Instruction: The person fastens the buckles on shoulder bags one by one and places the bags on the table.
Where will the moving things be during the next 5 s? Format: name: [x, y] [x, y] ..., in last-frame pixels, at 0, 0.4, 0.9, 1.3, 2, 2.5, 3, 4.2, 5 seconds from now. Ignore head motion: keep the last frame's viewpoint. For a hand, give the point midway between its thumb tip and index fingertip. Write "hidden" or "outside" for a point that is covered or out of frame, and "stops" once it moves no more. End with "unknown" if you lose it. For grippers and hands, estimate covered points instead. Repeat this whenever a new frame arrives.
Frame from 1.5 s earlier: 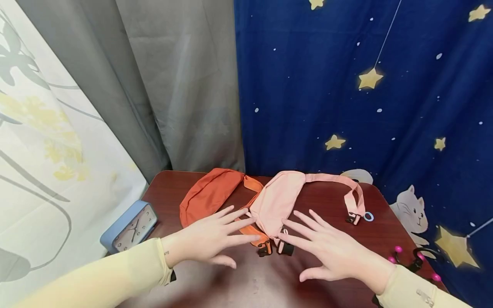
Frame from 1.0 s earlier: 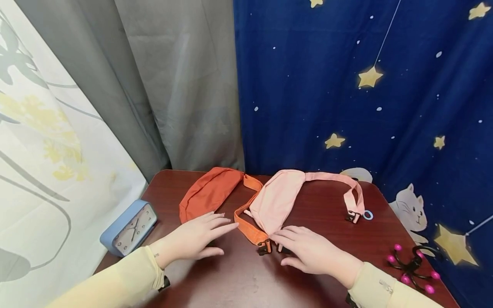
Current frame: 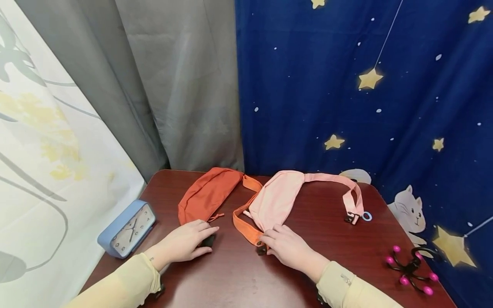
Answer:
right hand: [258, 248] [252, 252] [237, 248] [230, 243] [218, 241] [214, 242] stops

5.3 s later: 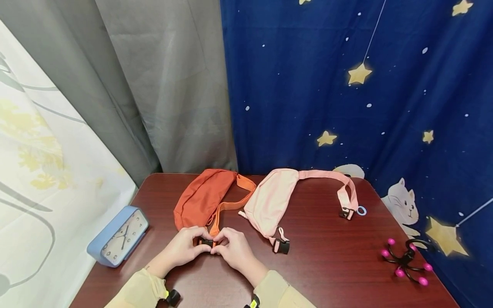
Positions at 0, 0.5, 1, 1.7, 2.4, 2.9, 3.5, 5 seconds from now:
left hand: [207, 247] [207, 246] [209, 246] [239, 244] [272, 250] [277, 249] stops
right hand: [207, 248] [207, 248] [208, 248] [259, 227] [329, 207] [344, 209] [340, 211] [304, 232]

